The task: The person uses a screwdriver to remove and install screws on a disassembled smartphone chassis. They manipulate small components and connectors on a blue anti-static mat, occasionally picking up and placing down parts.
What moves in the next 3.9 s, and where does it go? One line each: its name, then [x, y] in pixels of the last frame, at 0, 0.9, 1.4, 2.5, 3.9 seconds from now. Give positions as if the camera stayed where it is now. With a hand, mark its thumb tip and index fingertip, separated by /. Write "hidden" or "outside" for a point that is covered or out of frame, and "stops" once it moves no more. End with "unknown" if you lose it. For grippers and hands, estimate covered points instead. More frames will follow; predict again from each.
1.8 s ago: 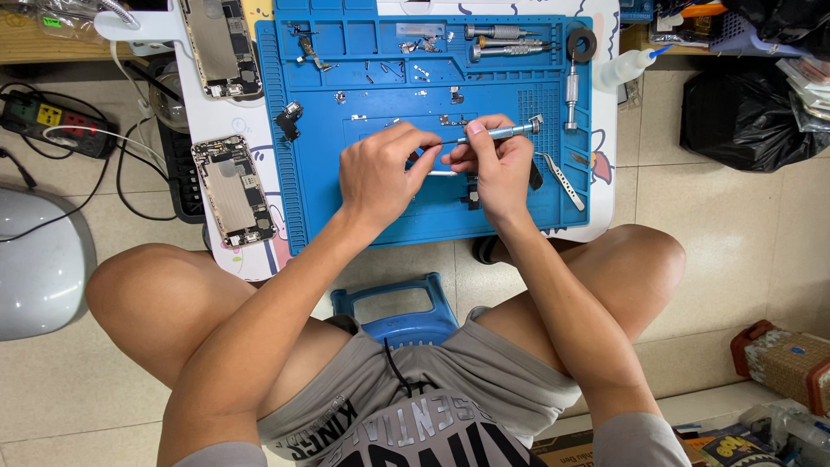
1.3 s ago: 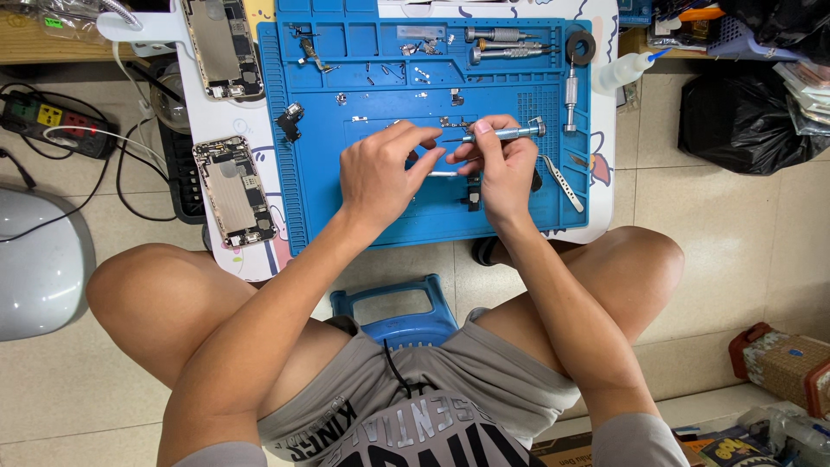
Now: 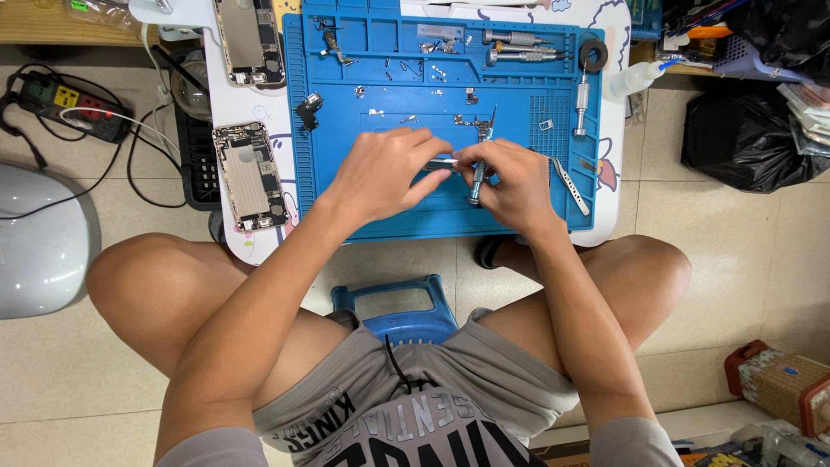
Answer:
blue and silver precision screwdriver: [479, 173] [523, 154] [490, 160] [481, 153] [478, 156]
left hand: [450, 160]/[446, 152] [420, 163]/[428, 153] [417, 162]/[432, 148] [423, 165]/[430, 148] [425, 168]/[429, 156]
right hand: [460, 162]/[460, 164] [528, 130]/[515, 150] [484, 149]/[484, 156] [464, 145]/[469, 153] [459, 149]/[465, 156]

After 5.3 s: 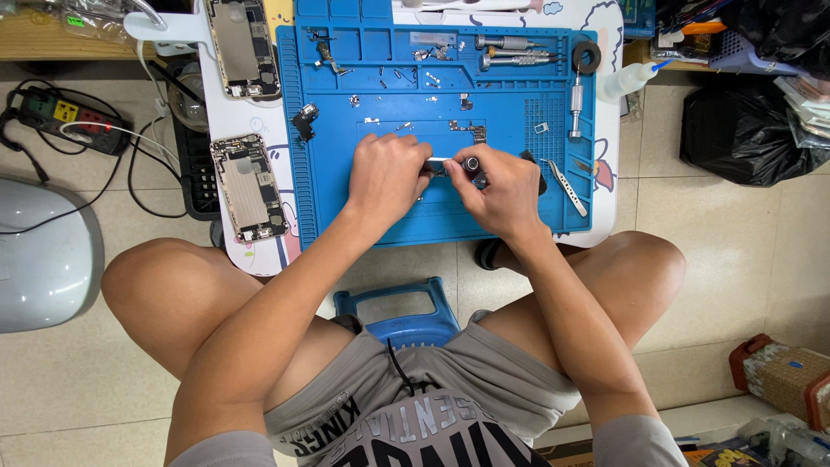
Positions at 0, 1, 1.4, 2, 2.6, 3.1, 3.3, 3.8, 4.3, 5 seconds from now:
right hand: [450, 156]/[457, 163] [444, 153]/[438, 152] [438, 159]/[443, 161] [443, 155]/[446, 155] [446, 153]/[442, 150] [440, 153]/[440, 148] [444, 155]/[440, 146] [449, 155]/[443, 146] [444, 156]/[438, 141] [445, 154]/[438, 140]

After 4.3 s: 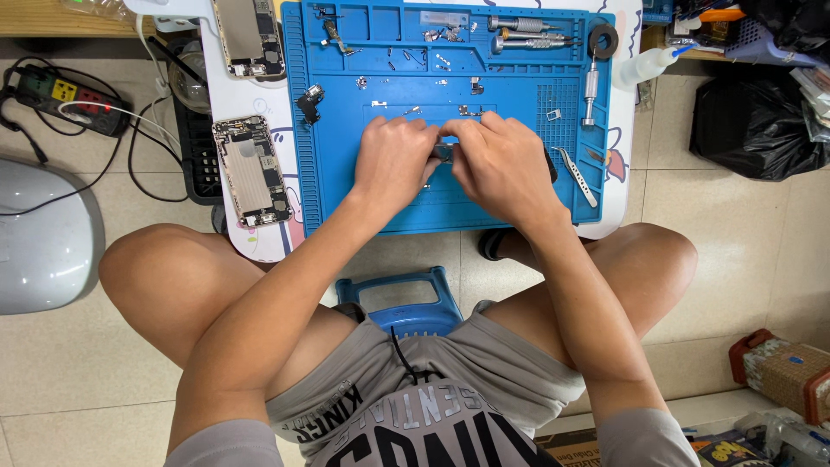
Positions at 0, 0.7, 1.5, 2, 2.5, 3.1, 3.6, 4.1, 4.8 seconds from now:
right hand: [457, 144]/[450, 129] [457, 142]/[451, 127] [456, 140]/[457, 137] [455, 146]/[462, 146] [460, 147]/[459, 140] [457, 140]/[463, 147] [457, 142]/[466, 151] [460, 142]/[461, 150] [455, 143]/[459, 155]

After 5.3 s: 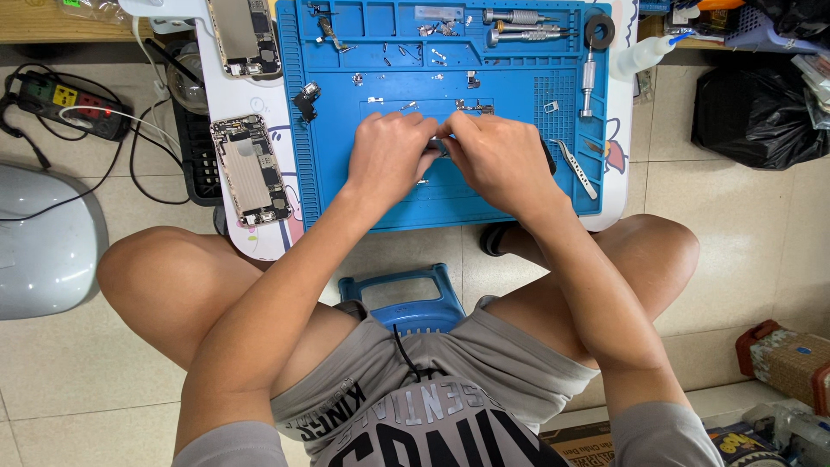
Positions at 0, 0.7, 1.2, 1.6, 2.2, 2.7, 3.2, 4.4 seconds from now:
right hand: [452, 135]/[452, 139] [455, 129]/[460, 134] [455, 138]/[448, 132] [456, 127]/[456, 128] [456, 126]/[456, 125] [459, 134]/[458, 129] [495, 140]/[511, 106] [493, 134]/[503, 109]

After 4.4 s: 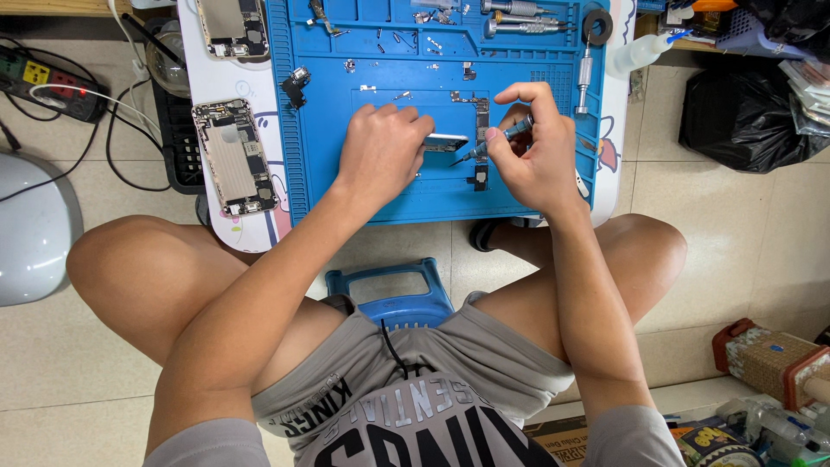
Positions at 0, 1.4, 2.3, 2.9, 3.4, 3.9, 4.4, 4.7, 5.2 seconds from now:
blue and silver precision screwdriver: [495, 140] [531, 95] [500, 133] [497, 133] [489, 138] [484, 141] stops
left hand: [416, 144]/[418, 140] [413, 138]/[421, 140] [439, 160]/[441, 131] [432, 80]/[436, 81] [440, 48]/[463, 53] [441, 47]/[454, 47] [445, 39]/[444, 37] [438, 32]/[438, 39] [446, 41]/[441, 37]
right hand: [490, 129]/[501, 103] [524, 101]/[521, 87] [481, 135]/[475, 135] [487, 133]/[477, 137] [471, 145]/[479, 149] [468, 148]/[479, 150] [469, 149]/[473, 145] [467, 150]/[476, 152] [469, 150]/[470, 144]

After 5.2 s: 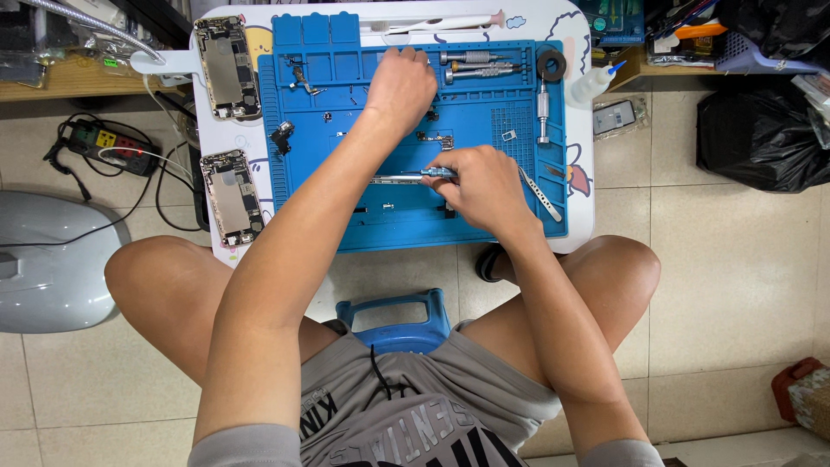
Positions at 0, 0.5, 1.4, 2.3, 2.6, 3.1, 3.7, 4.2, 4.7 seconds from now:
silver smartphone chassis: [396, 179] [384, 175] [382, 181] [379, 173] stops
left hand: [418, 87]/[414, 84] [393, 68]/[394, 91] [301, 170]/[302, 175] [284, 178]/[294, 179] [279, 183]/[291, 176] [310, 204]/[311, 202] [296, 168]/[298, 174] [300, 105]/[313, 112] [318, 119]/[335, 120]
right hand: [425, 178]/[428, 174] [427, 175]/[428, 168] [433, 185]/[425, 177] [435, 173]/[423, 163] [432, 172]/[422, 164] [431, 171]/[422, 164] [431, 170]/[423, 163] [443, 178]/[425, 166] [442, 176]/[424, 166]

